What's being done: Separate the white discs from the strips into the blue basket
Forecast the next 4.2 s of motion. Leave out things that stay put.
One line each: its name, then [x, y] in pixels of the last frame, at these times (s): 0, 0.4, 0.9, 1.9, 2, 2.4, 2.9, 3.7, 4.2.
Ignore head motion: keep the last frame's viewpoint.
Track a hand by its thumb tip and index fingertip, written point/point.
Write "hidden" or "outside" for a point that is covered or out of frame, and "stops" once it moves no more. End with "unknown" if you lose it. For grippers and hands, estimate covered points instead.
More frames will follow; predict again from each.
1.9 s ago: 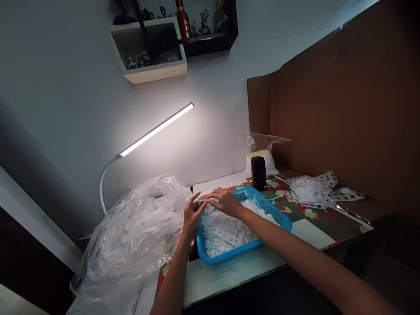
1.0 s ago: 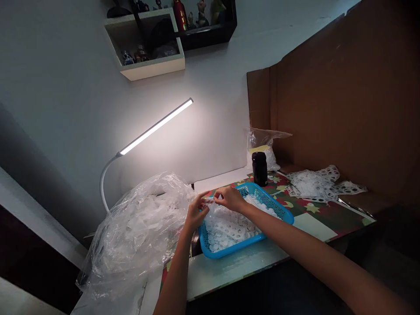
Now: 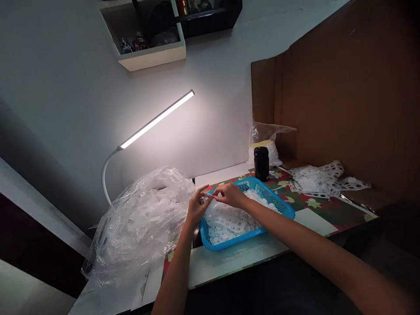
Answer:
left hand: [213, 196]/[208, 186] [212, 194]/[210, 189] [216, 198]/[212, 188] [214, 195]/[212, 189] [215, 196]/[211, 188] [213, 195]/[210, 185] [213, 194]/[208, 185] [201, 189]/[199, 182] [208, 194]/[207, 183]
right hand: [212, 196]/[213, 194] [211, 196]/[211, 193] [216, 197]/[217, 195] [214, 196]/[216, 195] [213, 196]/[215, 196] [213, 195]/[215, 195] [212, 196]/[214, 196] [210, 209]/[213, 208] [211, 196]/[212, 197]

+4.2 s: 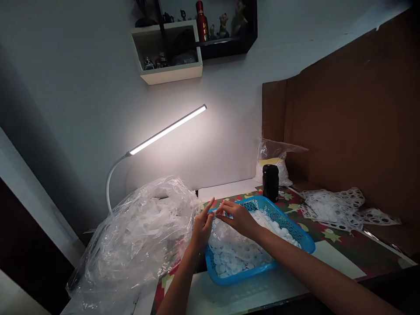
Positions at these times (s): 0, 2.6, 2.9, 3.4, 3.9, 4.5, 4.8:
right hand: [216, 215]/[217, 215] [217, 210]/[219, 210] [219, 210]/[219, 210] [218, 216]/[221, 217] [225, 202]/[227, 202] [218, 214]/[215, 211] [221, 212]/[218, 210]

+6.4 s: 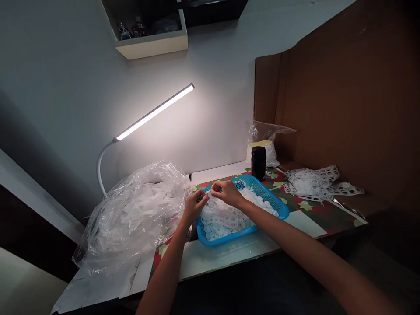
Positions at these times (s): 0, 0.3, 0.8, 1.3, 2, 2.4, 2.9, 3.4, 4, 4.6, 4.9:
white perforated strip: [213, 207] [213, 207] [211, 207] [209, 207] [211, 200] [214, 200] [215, 205] [212, 203] [219, 196] [214, 201] [212, 200]
left hand: [209, 195]/[209, 194] [209, 195]/[209, 195] [206, 193]/[208, 194] [206, 190]/[209, 190] [205, 190]/[204, 188] [207, 191]/[201, 190] [213, 196]/[213, 199] [210, 195]/[212, 196] [211, 197]/[211, 196] [212, 197]/[213, 197] [212, 198]/[214, 198]
right hand: [208, 191]/[208, 191] [208, 191]/[208, 190] [209, 190]/[208, 190] [210, 183]/[208, 181] [212, 183]/[209, 184] [211, 183]/[207, 185] [207, 189]/[205, 191] [208, 190]/[205, 192] [218, 175]/[215, 175] [211, 189]/[209, 190] [210, 189]/[206, 191]

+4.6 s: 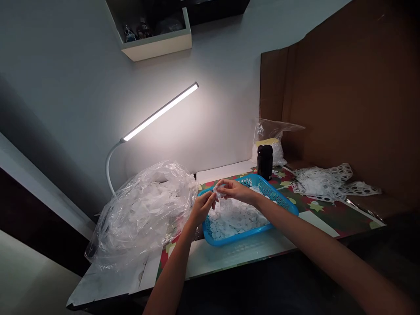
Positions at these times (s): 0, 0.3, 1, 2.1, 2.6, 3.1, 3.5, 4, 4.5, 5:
left hand: [218, 197]/[219, 197] [218, 197]/[219, 198] [212, 193]/[213, 192] [216, 196]/[218, 195] [216, 197]/[217, 197] [217, 200]/[218, 201] [215, 197]/[215, 196] [208, 191]/[209, 192] [212, 194]/[213, 192] [217, 197]/[219, 198]
right hand: [216, 188]/[214, 189] [215, 189]/[212, 190] [213, 190]/[211, 191] [215, 186]/[213, 187] [214, 190]/[212, 191] [214, 192]/[212, 194] [214, 189]/[212, 191] [216, 183]/[214, 188] [218, 181]/[215, 184] [213, 193]/[213, 198]

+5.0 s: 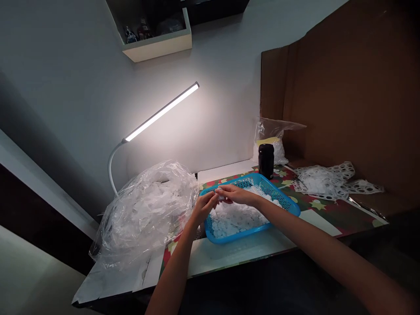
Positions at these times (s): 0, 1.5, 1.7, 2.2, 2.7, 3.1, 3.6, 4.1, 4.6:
left hand: [218, 196]/[220, 197] [213, 191]/[216, 191] [209, 188]/[212, 187] [213, 192]/[216, 192] [212, 190]/[214, 189] [213, 190]/[214, 189] [214, 192]/[216, 193] [212, 190]/[213, 190] [211, 189]/[212, 189]
right hand: [214, 192]/[214, 197] [214, 195]/[212, 202] [214, 191]/[211, 197] [215, 193]/[219, 199] [215, 205]/[216, 205] [214, 197]/[214, 199] [217, 187]/[216, 189] stops

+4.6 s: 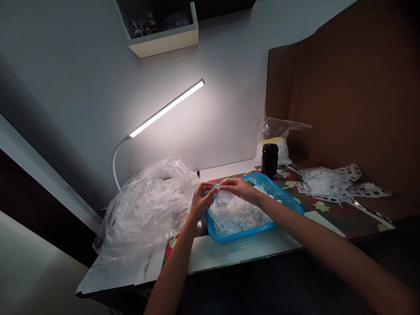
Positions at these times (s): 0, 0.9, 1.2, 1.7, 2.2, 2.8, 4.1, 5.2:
white perforated strip: [222, 199] [222, 201] [222, 200] [223, 200] [223, 201] [223, 202] [229, 196] [223, 198]
right hand: [219, 186]/[217, 187] [219, 190]/[217, 194] [220, 188]/[216, 190] [220, 188]/[215, 189] [220, 190]/[216, 192] [219, 191]/[216, 193] [230, 171]/[228, 169] [223, 181]/[220, 181]

